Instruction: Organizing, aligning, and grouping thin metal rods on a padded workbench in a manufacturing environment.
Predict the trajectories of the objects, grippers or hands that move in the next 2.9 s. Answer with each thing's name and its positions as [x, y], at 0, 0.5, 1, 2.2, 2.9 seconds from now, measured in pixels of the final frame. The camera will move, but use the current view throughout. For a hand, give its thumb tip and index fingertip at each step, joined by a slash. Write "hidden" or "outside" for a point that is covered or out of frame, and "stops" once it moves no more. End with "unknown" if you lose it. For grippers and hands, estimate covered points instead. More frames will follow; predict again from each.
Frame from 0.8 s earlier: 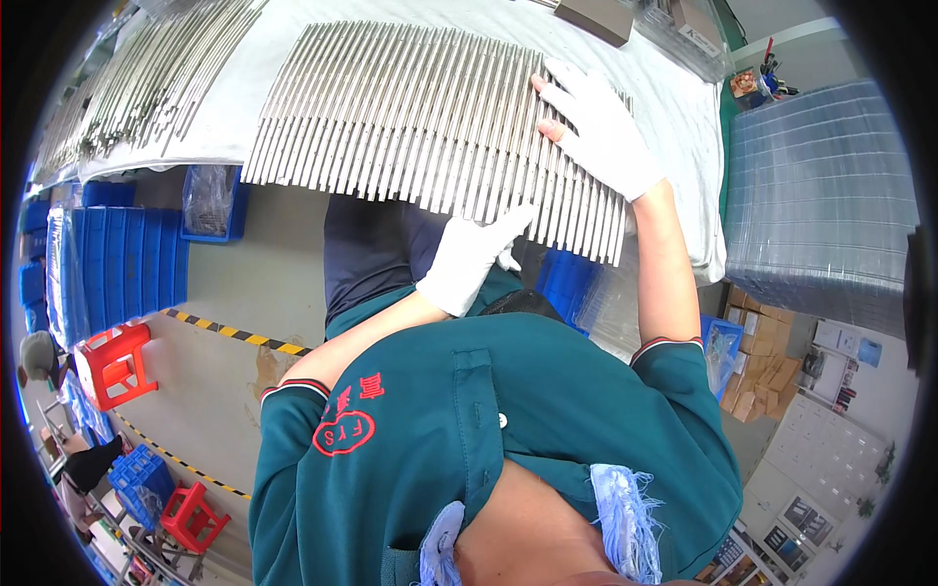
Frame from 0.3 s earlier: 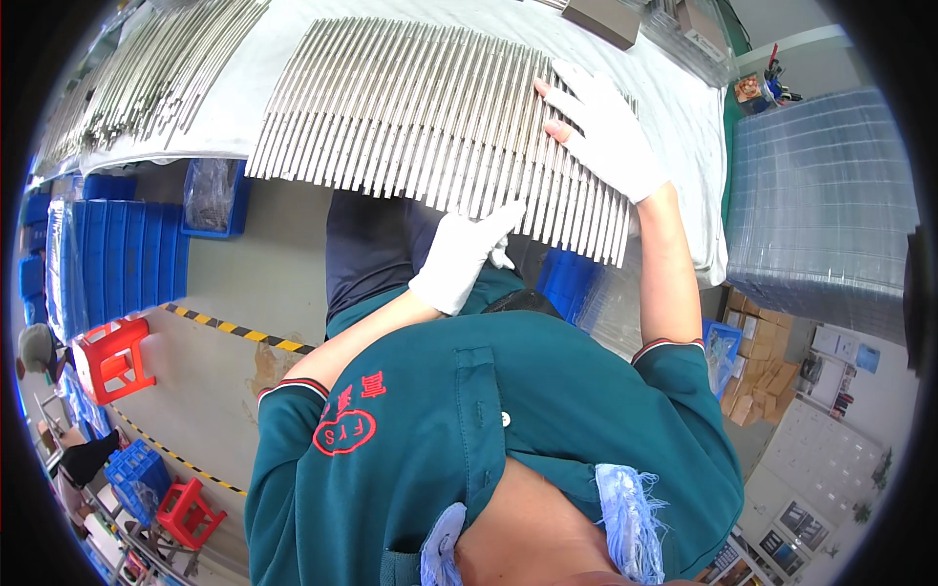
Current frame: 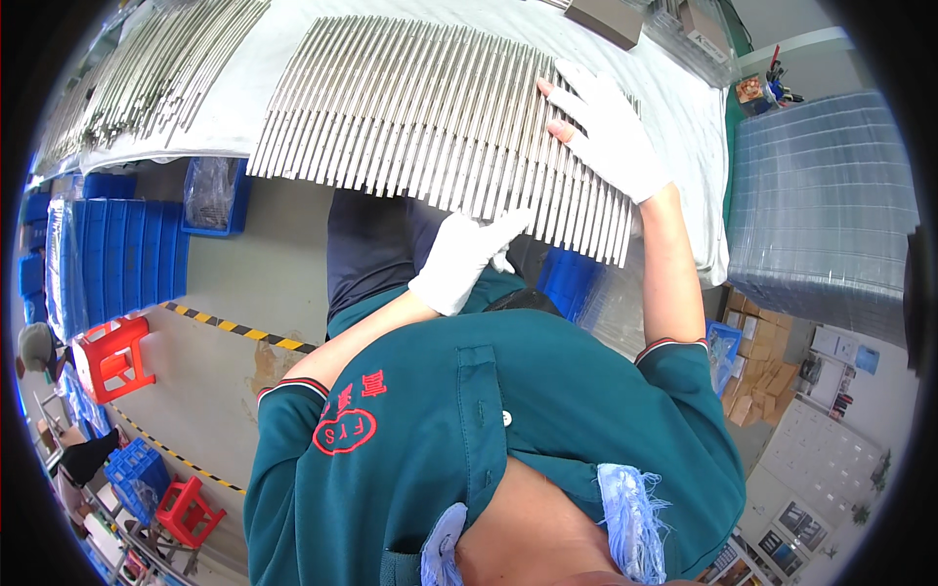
left hand: [524, 232]/[514, 241] [506, 240]/[524, 217] [506, 223]/[499, 236] [487, 214]/[487, 231] [468, 201]/[467, 228]
right hand: [552, 128]/[546, 85] [497, 105]/[482, 51] [497, 108]/[488, 56] [505, 113]/[495, 61] [480, 90]/[467, 40]

